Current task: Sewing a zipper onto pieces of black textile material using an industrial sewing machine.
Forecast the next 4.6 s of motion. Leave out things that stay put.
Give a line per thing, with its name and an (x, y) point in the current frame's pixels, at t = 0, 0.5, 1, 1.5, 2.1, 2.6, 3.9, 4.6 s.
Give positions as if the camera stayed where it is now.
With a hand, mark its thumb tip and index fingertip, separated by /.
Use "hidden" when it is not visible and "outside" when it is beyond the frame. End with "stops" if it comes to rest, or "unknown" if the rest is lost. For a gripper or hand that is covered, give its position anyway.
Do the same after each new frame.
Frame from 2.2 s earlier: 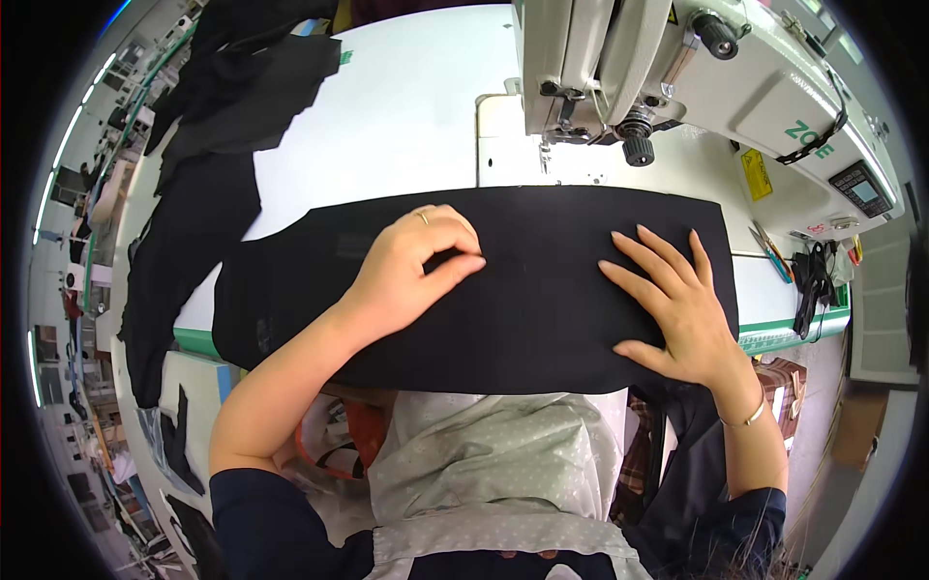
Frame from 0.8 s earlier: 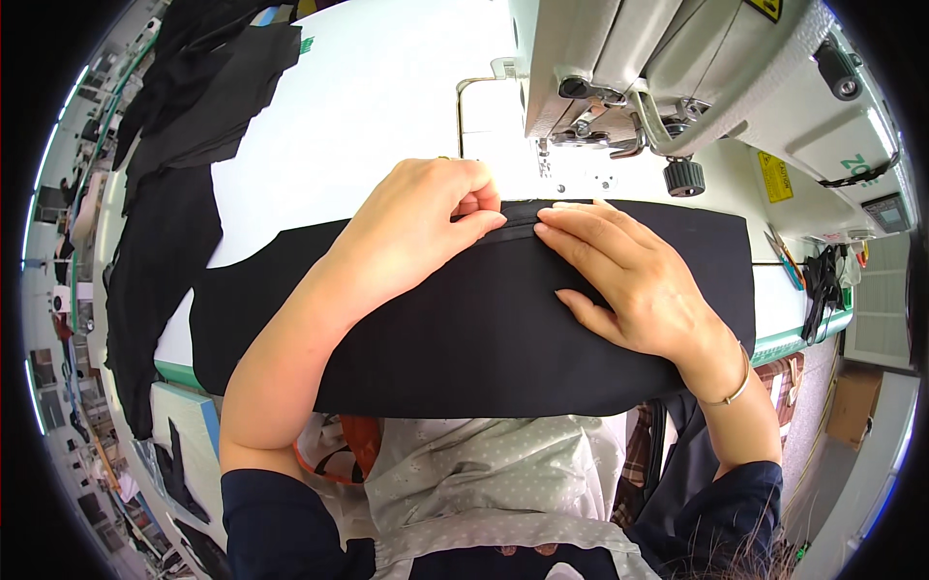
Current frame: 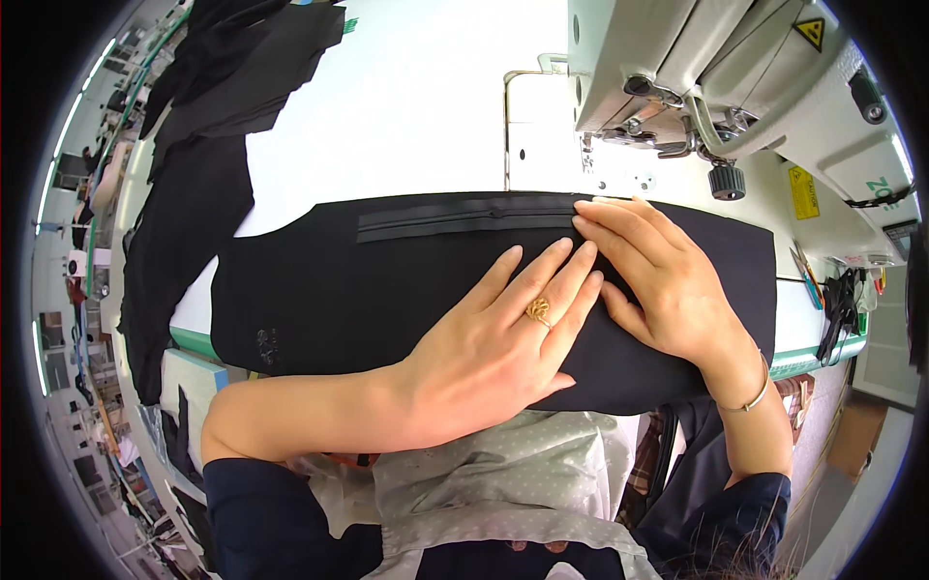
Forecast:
black fabric panel: (493, 297) (493, 297) (493, 297) (493, 297) (493, 297) (493, 297) (493, 297) (516, 297)
black zipper: (467, 217) (465, 218) (473, 214) (416, 228) (413, 248) (472, 221) (472, 215) (467, 208)
left hand: (553, 381)/(584, 277) (541, 329)/(553, 220) (497, 236)/(507, 200) (428, 198)/(420, 207) (414, 331)/(419, 320) (522, 206)/(516, 197) (526, 206)/(519, 191) (523, 292)/(555, 220)
right hand: (606, 284)/(587, 221) (600, 284)/(583, 222) (601, 286)/(584, 222) (604, 281)/(598, 234) (606, 280)/(599, 236) (606, 278)/(601, 235) (603, 279)/(582, 219) (609, 268)/(589, 213)

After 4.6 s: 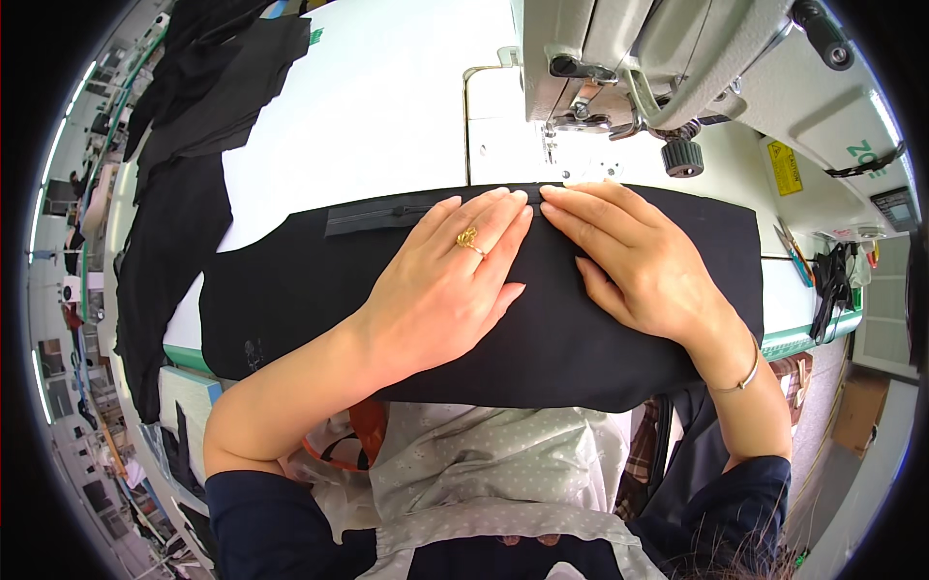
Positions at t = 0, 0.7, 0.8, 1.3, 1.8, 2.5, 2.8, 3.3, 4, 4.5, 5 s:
black fabric panel: (489, 294) (493, 285) (492, 284) (490, 284) (489, 284) (489, 278) (494, 275) (493, 273) (491, 279) (491, 276) (491, 270)
black zipper: (436, 209) (453, 172) (454, 172) (453, 170) (453, 171) (449, 164) (452, 161) (447, 162) (453, 165) (452, 162) (454, 153)
left hand: (498, 289)/(524, 215) (516, 246)/(537, 178) stops
right hand: (584, 259)/(558, 206) (601, 222)/(574, 171) (602, 222)/(575, 170) (603, 218)/(574, 168) (610, 216)/(573, 165) (606, 207)/(570, 158) (604, 213)/(573, 174) (606, 214)/(566, 180) (602, 210)/(573, 169) (605, 202)/(571, 159) (603, 197)/(568, 147)

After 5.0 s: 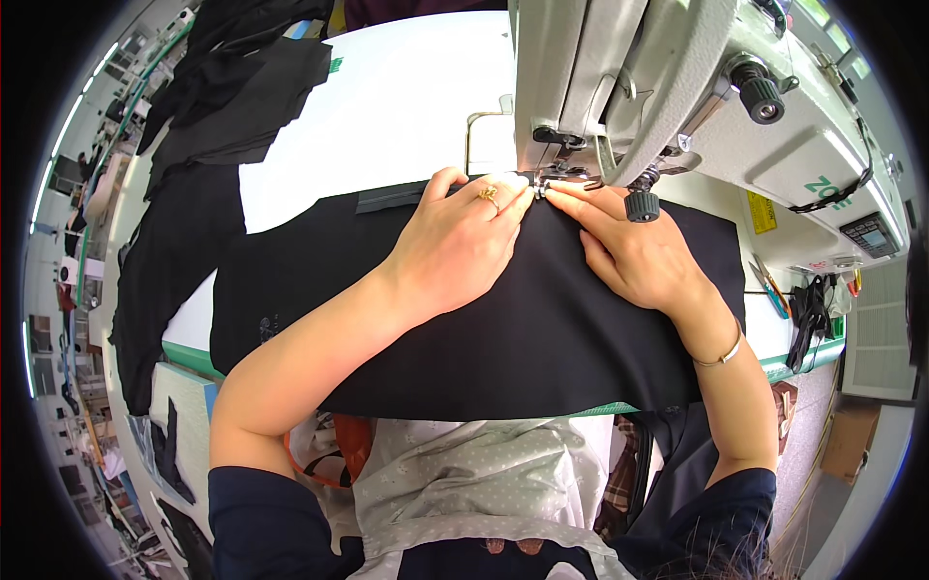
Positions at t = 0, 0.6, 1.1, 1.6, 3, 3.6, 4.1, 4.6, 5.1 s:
black fabric panel: (482, 299) (482, 297) (470, 298) (461, 227) (449, 207) stops
black zipper: (456, 190) (466, 186) (547, 185) stops
orange and teal thread snips: (771, 287) (771, 287) (771, 287) (771, 287) hidden (622, 223) (590, 224) (570, 211) (571, 213)
left hand: (516, 225)/(525, 194) (437, 239)/(438, 185) (360, 281)/(317, 217) (409, 85)/(452, 61) (514, 289)/(529, 210) (515, 295)/(542, 221) (517, 293)/(539, 215) (518, 295)/(544, 217) (516, 296)/(549, 226)
right hand: (588, 237)/(558, 190) (603, 226)/(591, 198) (663, 249)/(650, 199) (566, 385)/(593, 323) (640, 212)/(606, 185) (616, 225)/(629, 203) (607, 232)/(612, 240) (575, 225)/(587, 219) (578, 228)/(589, 221)

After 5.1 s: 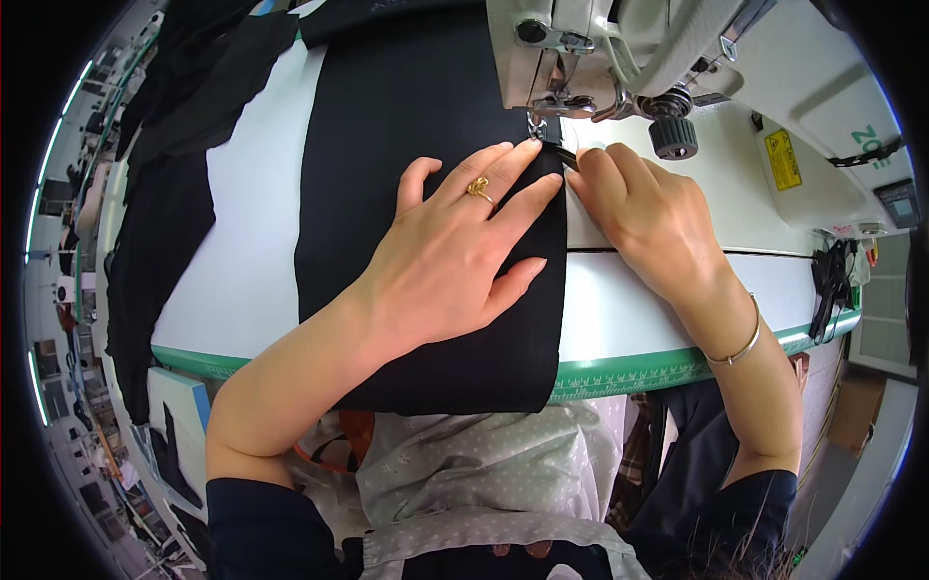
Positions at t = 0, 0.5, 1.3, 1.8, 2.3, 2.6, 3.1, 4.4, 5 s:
black zipper: (546, 126) (546, 126) (546, 126) (546, 126) (546, 126) (546, 126) (546, 126) (488, 172) (524, 193)
orange and teal thread snips: (575, 161) (570, 161) (572, 159) (569, 161) (567, 156) (566, 156) (637, 176) (711, 169) (711, 169)
right hand: (583, 181)/(596, 172) (592, 177)/(601, 180) (586, 168)/(595, 165) (587, 173)/(596, 169) (576, 170)/(590, 164) (576, 171)/(590, 165) (622, 173)/(644, 166) (535, 302)/(510, 244) (565, 254)/(573, 223)

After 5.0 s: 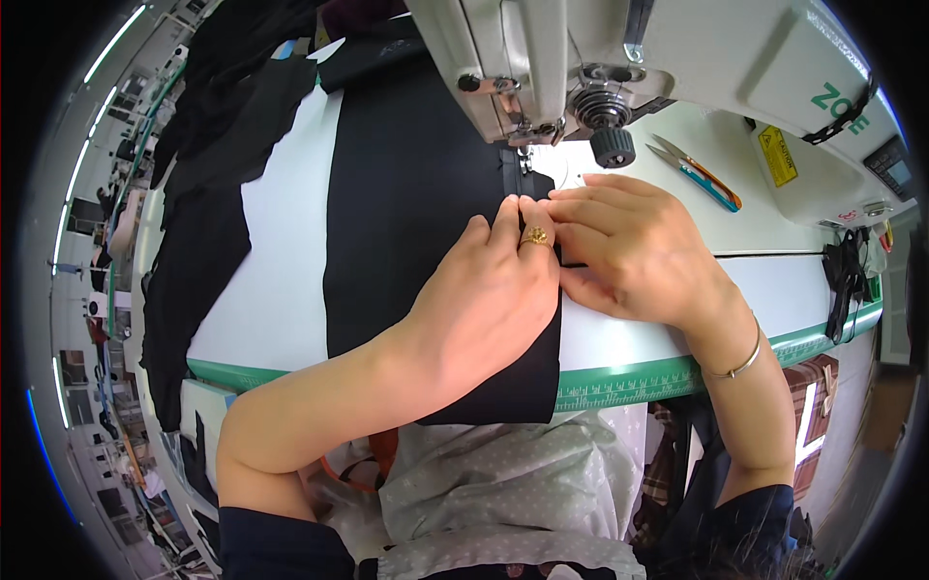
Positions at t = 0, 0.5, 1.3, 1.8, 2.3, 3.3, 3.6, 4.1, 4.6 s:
black fabric panel: (436, 200) (445, 202) (443, 200) (444, 197) (443, 204) (438, 194) (440, 187) (433, 163) (434, 158)
black zipper: (520, 210) (518, 245) (525, 254) (530, 243) (532, 240) (530, 231) (530, 220) (523, 187) (523, 182)
left hand: (518, 270)/(514, 246) (499, 321)/(509, 310) (520, 348)/(526, 342) (526, 356)/(529, 347) (508, 346)/(516, 314) (499, 262)/(532, 197) (494, 248)/(527, 206) (494, 198)/(508, 182) (498, 222)/(496, 180)
right hand: (564, 264)/(568, 235) (554, 373)/(585, 339) (544, 353)/(572, 295) (568, 351)/(546, 326) (568, 358)/(561, 339) (562, 313)/(551, 297) (562, 296)/(553, 283) (564, 255)/(547, 244) (557, 247)/(547, 239)

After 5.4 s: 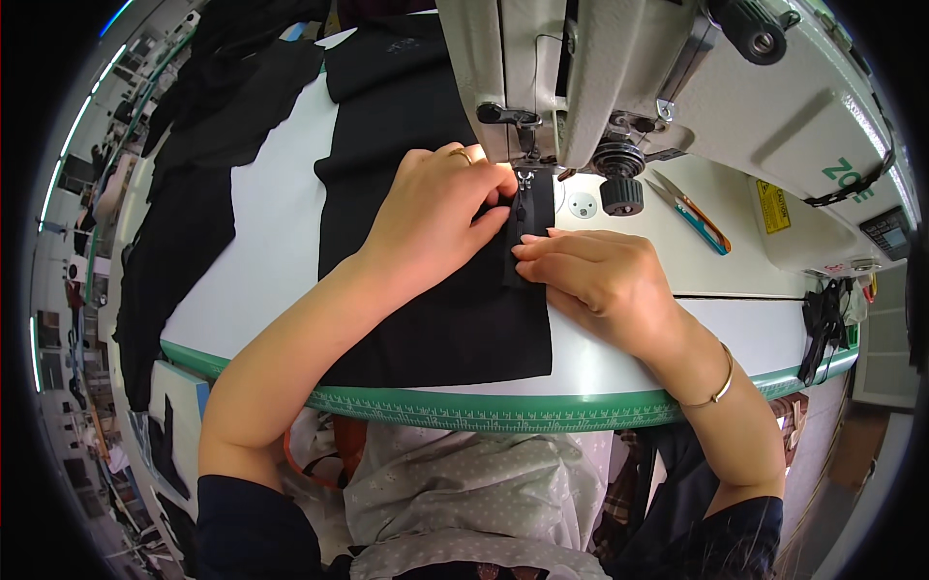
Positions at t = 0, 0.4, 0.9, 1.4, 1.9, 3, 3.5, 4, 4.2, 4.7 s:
black fabric panel: (432, 171) (433, 170) (423, 172) (440, 170) (440, 178) (427, 162) (432, 152) (431, 154) (430, 148) (429, 137)
black zipper: (521, 212) (523, 212) (515, 209) (523, 210) (521, 215) (520, 183) stops
left hand: (496, 212)/(494, 201) (497, 215)/(491, 212) (489, 153)/(484, 149) (502, 293)/(521, 271) (502, 279)/(510, 272) (503, 244)/(505, 244) (504, 217)/(509, 209) (505, 239)/(508, 233) (506, 232)/(510, 226) (498, 223)/(498, 225)

